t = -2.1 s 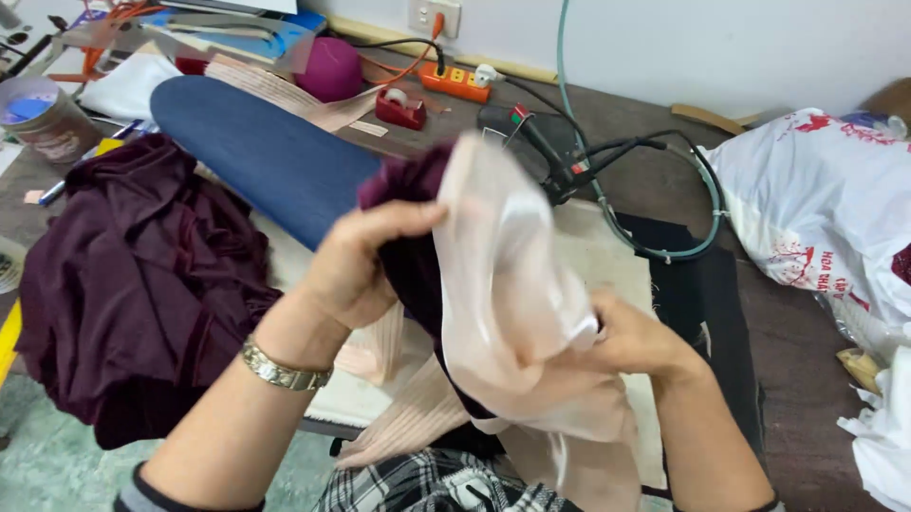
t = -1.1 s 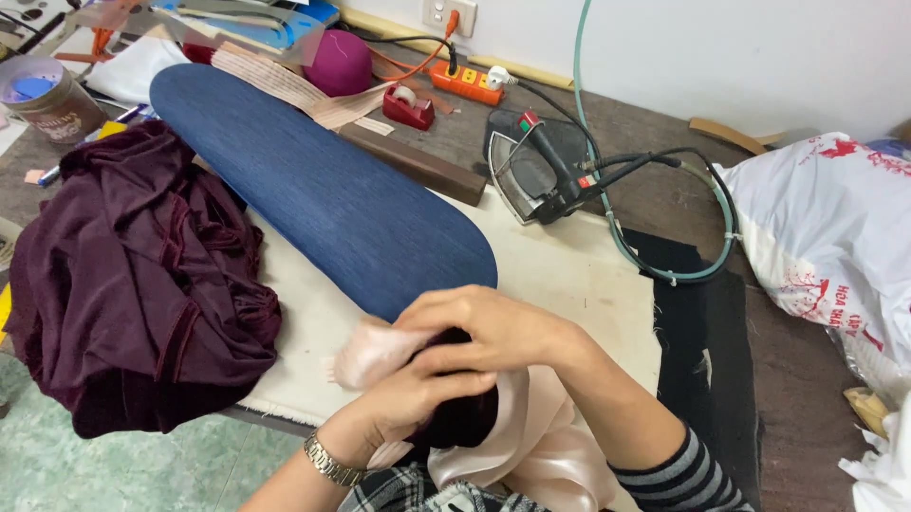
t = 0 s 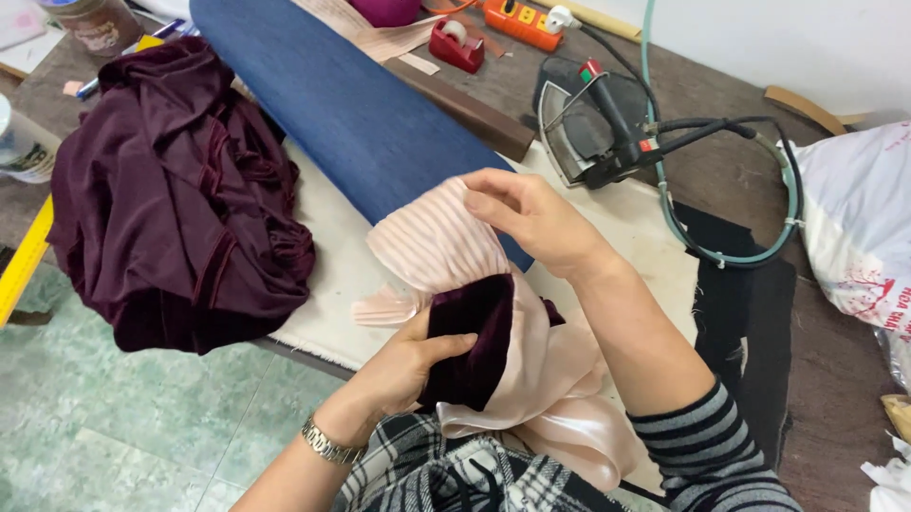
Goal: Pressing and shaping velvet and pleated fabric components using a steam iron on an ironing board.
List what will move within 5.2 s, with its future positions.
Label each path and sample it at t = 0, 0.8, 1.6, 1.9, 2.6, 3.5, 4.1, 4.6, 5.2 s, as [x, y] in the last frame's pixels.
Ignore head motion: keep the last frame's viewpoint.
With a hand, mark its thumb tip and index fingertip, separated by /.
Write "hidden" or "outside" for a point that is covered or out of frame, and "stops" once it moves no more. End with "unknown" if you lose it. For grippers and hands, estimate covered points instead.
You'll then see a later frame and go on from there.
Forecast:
burgundy velvet and peach pleated garment piece: [498, 334] [482, 329] [469, 327] [466, 329] [446, 410] [476, 362] [537, 346] [486, 290] [497, 279]
left hand: [476, 337]/[484, 303] [467, 339]/[475, 315] [460, 341]/[470, 314] [442, 304]/[455, 295] [390, 443]/[416, 423] [438, 343]/[446, 329] [496, 300]/[491, 306] [403, 222]/[389, 210] [452, 271]/[465, 253]
right hand: [465, 194]/[448, 197] [435, 200]/[408, 152] [451, 206]/[433, 212] [462, 242]/[447, 215] [429, 312]/[471, 326] [503, 339]/[499, 322] [596, 238]/[606, 248] [563, 196]/[560, 203] [578, 191]/[563, 174]

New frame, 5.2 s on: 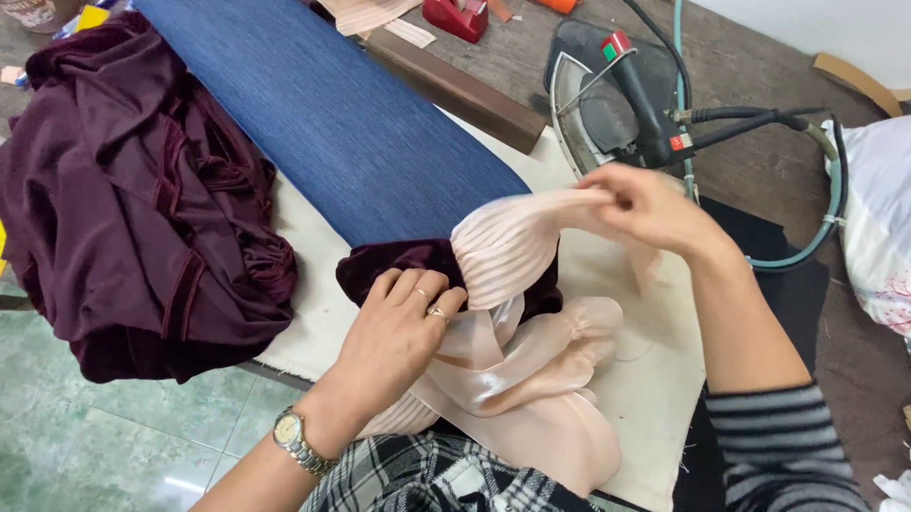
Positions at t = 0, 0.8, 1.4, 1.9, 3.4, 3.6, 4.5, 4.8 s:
burgundy velvet and peach pleated garment piece: [495, 320] [492, 311] [487, 305] [506, 304] [515, 318] [516, 322] [505, 322] [507, 325]
left hand: [443, 316]/[457, 299] [425, 288]/[428, 294] [411, 293]/[414, 303] [495, 320]/[495, 316] [419, 303]/[446, 273] [426, 309]/[463, 282] [439, 308]/[433, 271] [430, 291]/[452, 258]
right hand: [593, 209]/[575, 187] [562, 182]/[538, 161] [582, 128]/[584, 104] [563, 261]/[561, 251] [639, 158]/[653, 140] [620, 215]/[640, 194] [550, 127]/[541, 174] [584, 104]/[578, 151]

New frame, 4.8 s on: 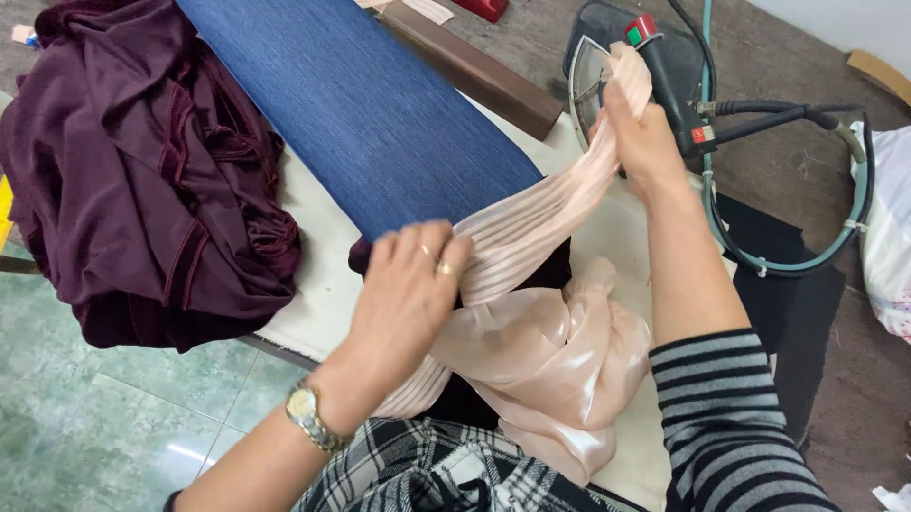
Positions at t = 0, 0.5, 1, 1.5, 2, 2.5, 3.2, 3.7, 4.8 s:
left hand: [436, 270]/[460, 237] [460, 323]/[504, 285] [465, 302]/[457, 272] [484, 274]/[464, 266] [489, 285]/[472, 286] [482, 289]/[472, 283] [475, 305]/[466, 292] [489, 322]/[499, 302] [501, 292]/[504, 293]
right hand: [608, 83]/[598, 134] [624, 169]/[609, 173] [612, 163]/[617, 166] [622, 202]/[619, 179] [618, 162]/[621, 150] [622, 160]/[627, 150] [640, 165]/[644, 156] [648, 167]/[651, 157] [677, 160]/[670, 152]

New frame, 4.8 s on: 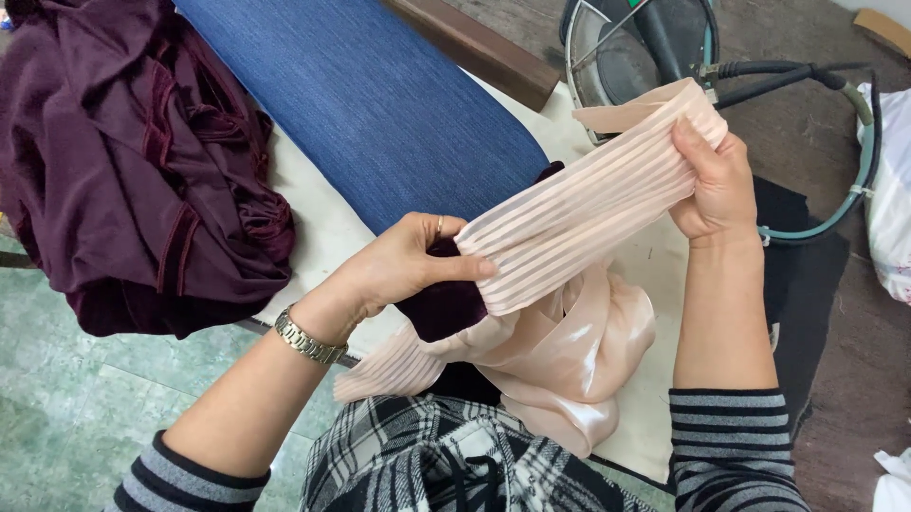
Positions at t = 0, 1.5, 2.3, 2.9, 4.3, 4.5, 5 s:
burgundy velvet and peach pleated garment piece: [521, 296] [504, 321] [500, 323] [498, 330] [502, 333] [500, 333] [497, 326]
left hand: [496, 265]/[500, 266] [459, 298]/[473, 271] [447, 300]/[450, 319] [456, 301]/[455, 315] [474, 319]/[469, 308] [460, 291]/[460, 311] [437, 264]/[456, 294]
right hand: [678, 123]/[670, 116] [515, 296]/[499, 317] [512, 330]/[491, 346] [524, 330]/[489, 347] [516, 306]/[505, 310] [506, 260]/[499, 250] [494, 233]/[480, 238]

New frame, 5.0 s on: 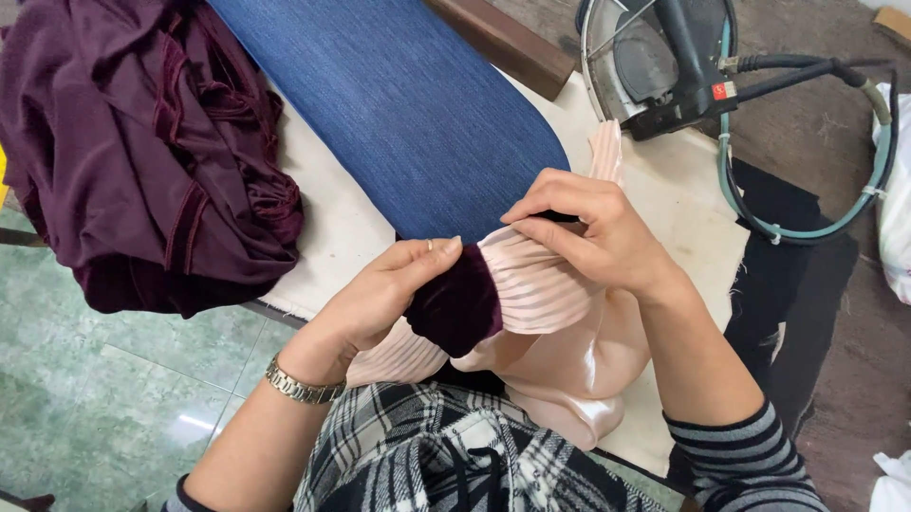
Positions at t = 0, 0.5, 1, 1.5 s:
burgundy velvet and peach pleated garment piece: [515, 313] [532, 304] stops
left hand: [455, 249]/[472, 280] [465, 262]/[463, 278] [483, 304]/[482, 298] [487, 290]/[471, 305]
right hand: [517, 217]/[503, 222] [691, 201]/[660, 222] [635, 235]/[606, 232] [711, 228]/[679, 207]

